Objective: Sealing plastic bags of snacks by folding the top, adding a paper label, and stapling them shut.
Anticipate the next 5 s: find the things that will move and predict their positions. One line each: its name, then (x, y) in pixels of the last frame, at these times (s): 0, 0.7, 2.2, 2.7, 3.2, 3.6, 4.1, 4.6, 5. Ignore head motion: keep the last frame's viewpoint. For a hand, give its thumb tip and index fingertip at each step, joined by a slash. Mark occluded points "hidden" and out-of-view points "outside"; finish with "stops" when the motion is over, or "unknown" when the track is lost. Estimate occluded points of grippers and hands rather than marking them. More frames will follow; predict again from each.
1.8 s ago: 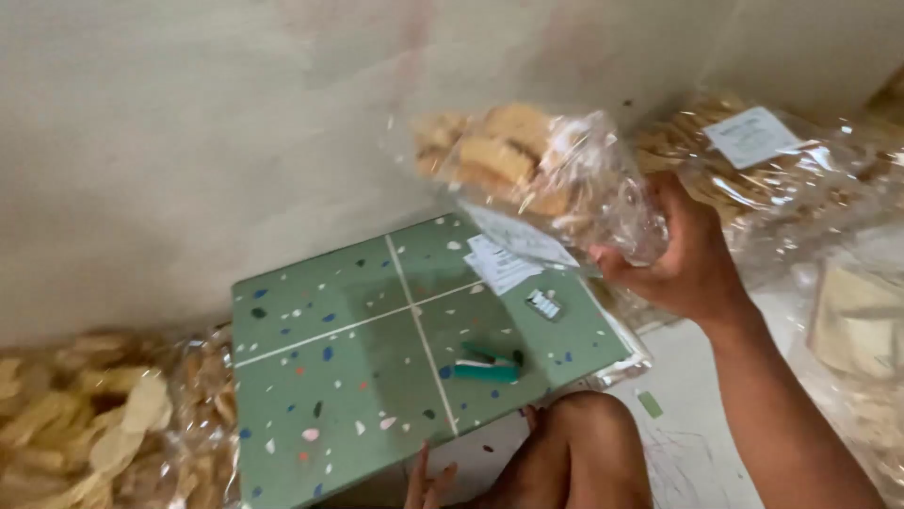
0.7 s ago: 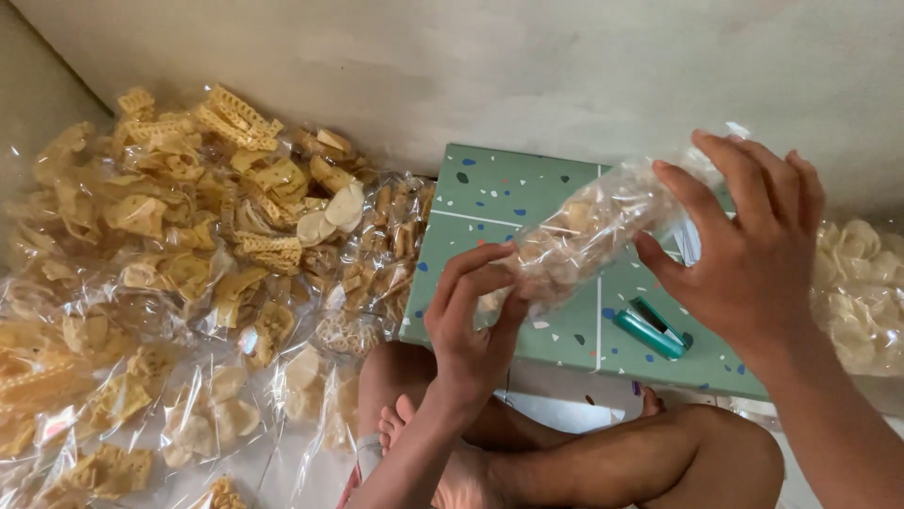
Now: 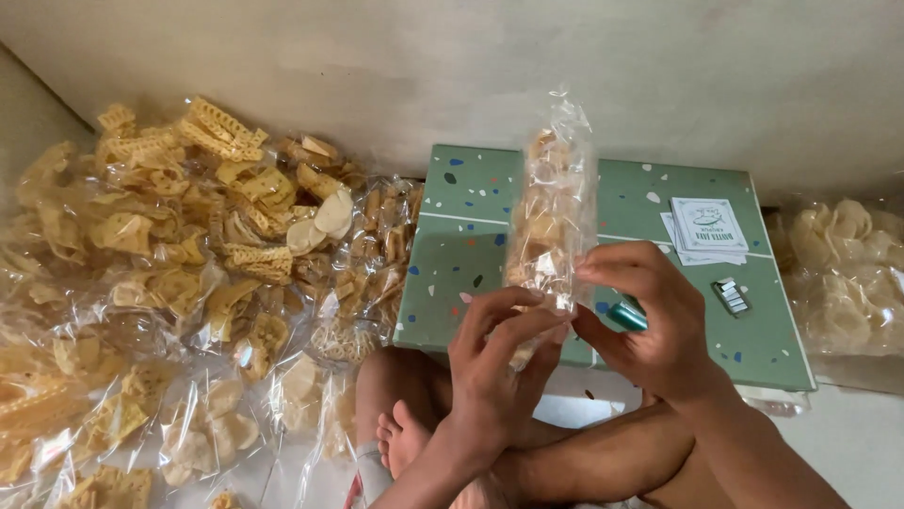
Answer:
clear bag of brown crackers: (551, 212) (575, 219) (591, 231) (590, 233) (587, 225) (575, 220) (589, 220) (584, 220) (551, 219)
teal stapler: (627, 315) (627, 315) (627, 315) (627, 315) (642, 320) (700, 312) (663, 343) (653, 343) (701, 321)
left hand: (565, 334)/(559, 317) (572, 350)/(582, 332) (601, 371)/(603, 353) (592, 342)/(597, 362) (589, 325)/(586, 348) (587, 321)/(592, 317) (592, 338)/(589, 330) (599, 341)/(616, 313) (587, 326)/(567, 293)
right hand: (567, 309)/(586, 273) (593, 362)/(578, 345) (604, 373)/(609, 372) (600, 358)/(616, 351) (622, 337)/(656, 295) (671, 333)/(710, 288) (636, 365)/(645, 319) (639, 341)/(640, 324) (662, 338)/(713, 297)

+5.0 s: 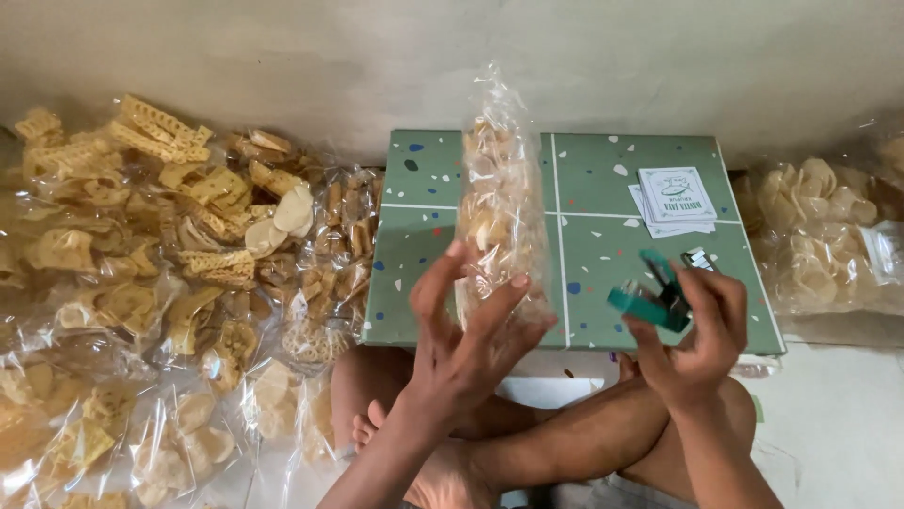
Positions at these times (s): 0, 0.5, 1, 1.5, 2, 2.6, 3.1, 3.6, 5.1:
clear bag of brown crackers: (500, 205) (464, 244) (536, 216) (498, 215) (491, 225) stops
teal stapler: (653, 297) (648, 288) (660, 288) (660, 288) (660, 288) (660, 288) (660, 288) (660, 288) (625, 334)
left hand: (548, 310)/(521, 280) (384, 298)/(374, 243) (414, 248)/(363, 215) (562, 314)/(571, 283) (571, 323)/(582, 309) (550, 315)/(563, 333) (563, 323)/(564, 327) (539, 307)/(556, 330) (575, 318)/(596, 306)
right hand: (626, 313)/(671, 267) (618, 287)/(655, 244) (619, 210)/(652, 193) (590, 328)/(599, 267) (578, 320)/(591, 313) (572, 351)/(582, 320) (579, 319)/(589, 322) (663, 270)/(674, 254) (627, 317)/(614, 310)

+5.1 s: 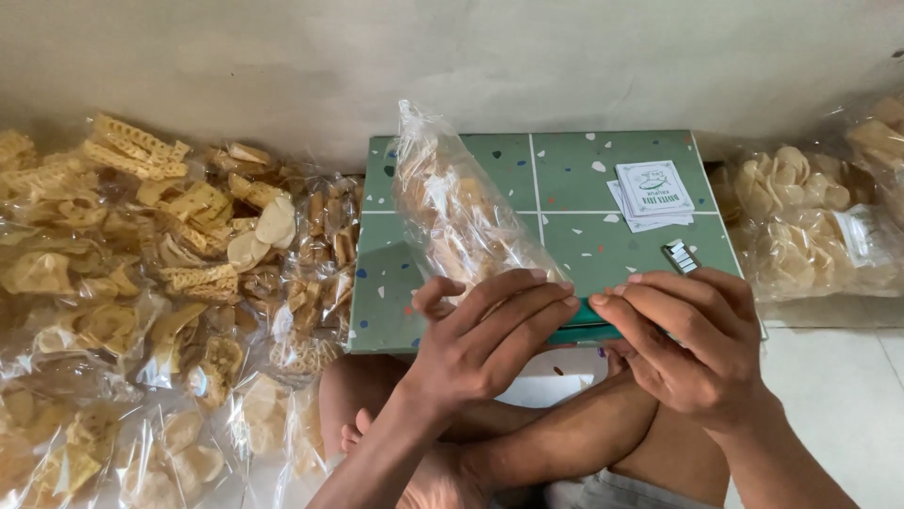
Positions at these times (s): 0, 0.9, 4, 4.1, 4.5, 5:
clear bag of brown crackers: (469, 226) (542, 265) hidden hidden hidden hidden
labeled clear bag of cracker sticks: (879, 148) (879, 148) outside outside (790, 164) (476, 243)
teal stapler: (596, 320) hidden (595, 293) stops
left hand: (554, 309)/(573, 295) (630, 394)/(629, 317) unknown
right hand: (607, 307)/(593, 300) (638, 279)/(624, 259) outside outside (805, 252)/(828, 229) (512, 383)/(501, 354)

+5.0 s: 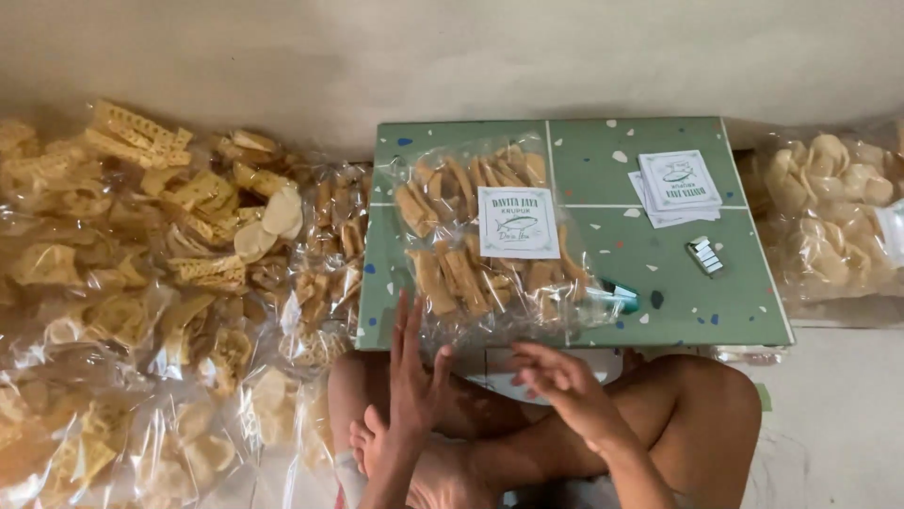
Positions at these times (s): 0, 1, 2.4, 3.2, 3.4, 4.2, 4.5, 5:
labeled clear bag of cracker sticks: (487, 238) (478, 263) (534, 243) (532, 252) (529, 248) (524, 247) (521, 239) (527, 233)
left hand: (452, 345)/(422, 300) (408, 332)/(429, 309) (467, 342)/(509, 282) (413, 296)/(411, 315) (421, 315)/(407, 334) (410, 287)/(413, 289) (419, 265)/(420, 273) (425, 245)/(426, 252)
right hand: (523, 378)/(513, 346) (681, 281)/(680, 292) (779, 303)/(763, 290) (726, 283)/(726, 285) (702, 278)/(701, 286) (679, 280)/(678, 275) (657, 279)/(654, 277) (666, 263)/(663, 262)

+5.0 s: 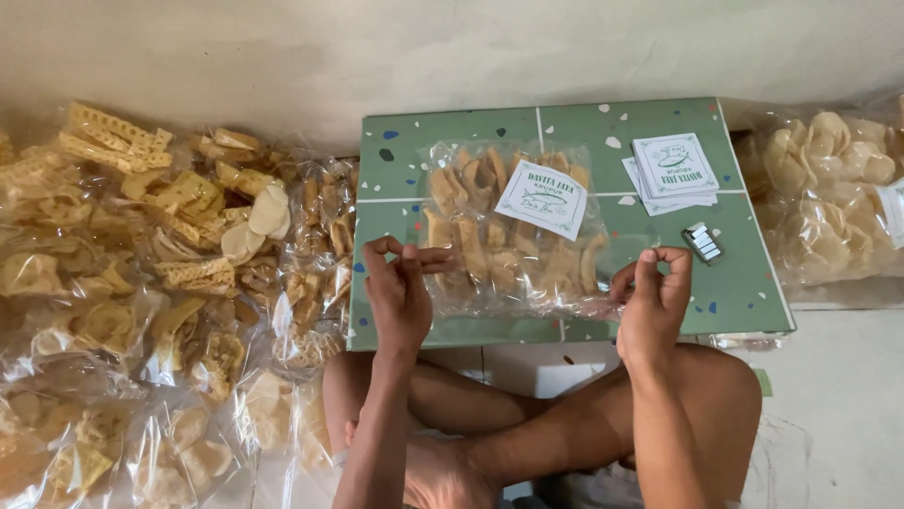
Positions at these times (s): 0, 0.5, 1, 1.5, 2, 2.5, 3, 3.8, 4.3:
labeled clear bag of cracker sticks: (511, 229) (505, 225) (500, 222) (500, 220) (492, 221) (482, 200) (474, 213) (427, 222) (477, 209)
left hand: (405, 246)/(408, 253) (412, 247)/(414, 253) (403, 257)/(408, 262) (413, 266)/(406, 267) (403, 260)/(374, 239) (488, 256)/(465, 215) (453, 262)/(416, 229) (454, 265)/(481, 234) (542, 337)/(528, 311)
right hand: (654, 254)/(650, 254) (643, 249)/(636, 253) (625, 246)/(620, 250) (612, 252)/(625, 242) (608, 232)/(630, 206) (496, 263)/(511, 210) (592, 291)/(597, 256) (520, 334)/(530, 298) (569, 312)/(581, 288)

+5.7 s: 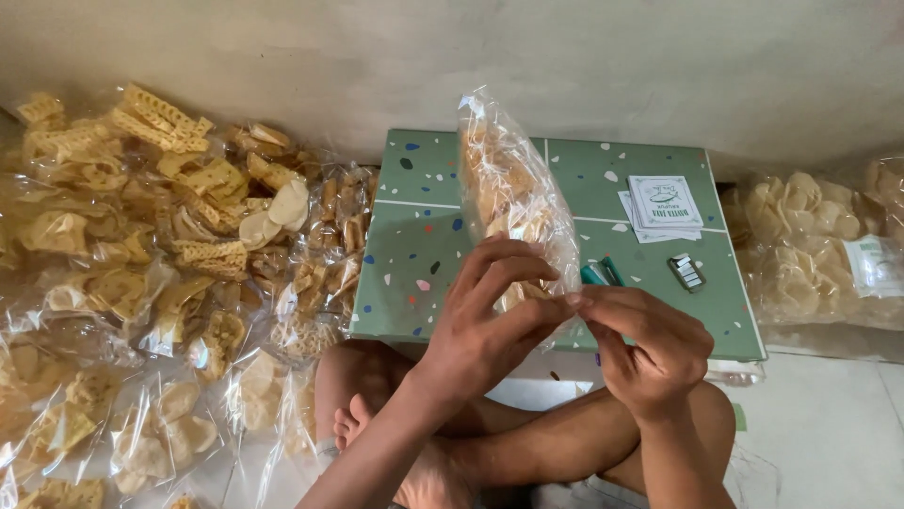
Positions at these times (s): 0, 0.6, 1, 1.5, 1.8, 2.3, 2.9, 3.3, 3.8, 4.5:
labeled clear bag of cracker sticks: (517, 209) (524, 211) (530, 208) (537, 209) (537, 207) (520, 217) (592, 230) (549, 244) (478, 247) (578, 214)
teal stapler: (602, 274) (604, 287) (619, 326) (633, 311) (631, 314) (657, 292) (727, 270) (660, 303) (600, 313) (621, 311)
left hand: (568, 311)/(563, 304) (565, 307)/(558, 302) (576, 315)/(573, 303) (576, 321)/(574, 307) (592, 331)/(610, 276) (609, 346)/(538, 231) (483, 247)/(459, 181) (520, 278)/(506, 237) (479, 363)/(533, 302) (588, 350)/(551, 232)
right hand: (587, 309)/(583, 308) (588, 294)/(617, 274) (589, 347)/(632, 280) (613, 328)/(619, 278) (616, 317)/(619, 284) (625, 315)/(660, 263) (739, 274)/(748, 261) (686, 281)/(649, 267) (586, 323)/(611, 299) (621, 328)/(617, 260)

